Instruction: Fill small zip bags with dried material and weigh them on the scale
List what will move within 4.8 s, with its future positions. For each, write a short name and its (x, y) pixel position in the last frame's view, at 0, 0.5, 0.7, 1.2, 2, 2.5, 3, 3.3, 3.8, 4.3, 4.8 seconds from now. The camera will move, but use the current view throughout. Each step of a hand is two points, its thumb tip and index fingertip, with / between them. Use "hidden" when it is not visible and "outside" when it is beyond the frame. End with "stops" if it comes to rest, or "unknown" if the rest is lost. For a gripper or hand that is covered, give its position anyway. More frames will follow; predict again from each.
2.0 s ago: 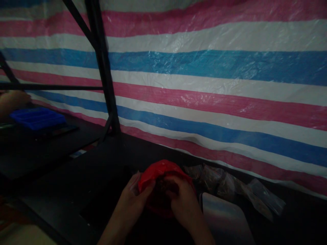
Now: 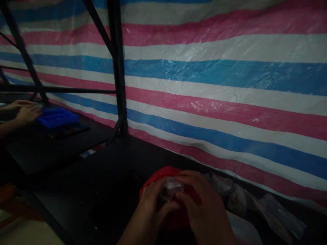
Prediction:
small clear zip bag: (163, 196) (148, 222) (155, 221) (154, 213) (163, 202) (149, 194) (151, 194) (150, 194) (159, 193) (161, 197) (153, 192)
small clear scoop cup: (175, 186) (180, 202) (177, 206) (176, 200) (172, 191) (176, 188) (180, 191) (175, 194) (173, 185) (171, 185) (176, 191)
left hand: (173, 200)/(173, 181) (165, 219)/(164, 224) (168, 205)/(167, 216) (167, 192)/(163, 201) (170, 205)/(171, 185) (164, 191)/(161, 194) (167, 184)/(163, 195) (165, 181)/(163, 190) (168, 196)/(167, 190) (169, 198)/(169, 187) (162, 188)/(158, 184)
right hand: (184, 191)/(173, 182) (186, 213)/(171, 197) (185, 218)/(169, 205) (180, 207)/(170, 195) (180, 197)/(165, 184) (183, 196)/(172, 182) (186, 203)/(173, 184) (177, 201)/(168, 188) (179, 190)/(171, 178) (178, 191)/(170, 179) (178, 202)/(174, 192)

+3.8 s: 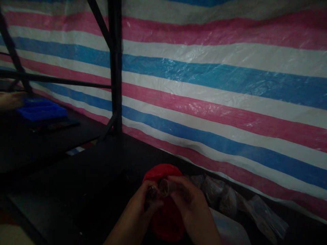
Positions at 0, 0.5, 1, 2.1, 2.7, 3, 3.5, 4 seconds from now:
small clear zip bag: (152, 195) (154, 199) (146, 194) (153, 206) (155, 193) (167, 195) (185, 219) outside
left hand: (161, 198)/(161, 192) (163, 200)/(163, 189) (155, 190)/(152, 186) (157, 198)/(161, 194) (155, 197)/(153, 176) (170, 205)/(169, 183) (180, 203)/(185, 201) (181, 194)/(182, 190)
right hand: (173, 192)/(165, 180) (172, 193)/(165, 181) (172, 204)/(168, 194) (185, 186)/(177, 186) (165, 202)/(159, 203) (183, 193)/(176, 195) (195, 203)/(192, 195) (247, 226)/(241, 219)

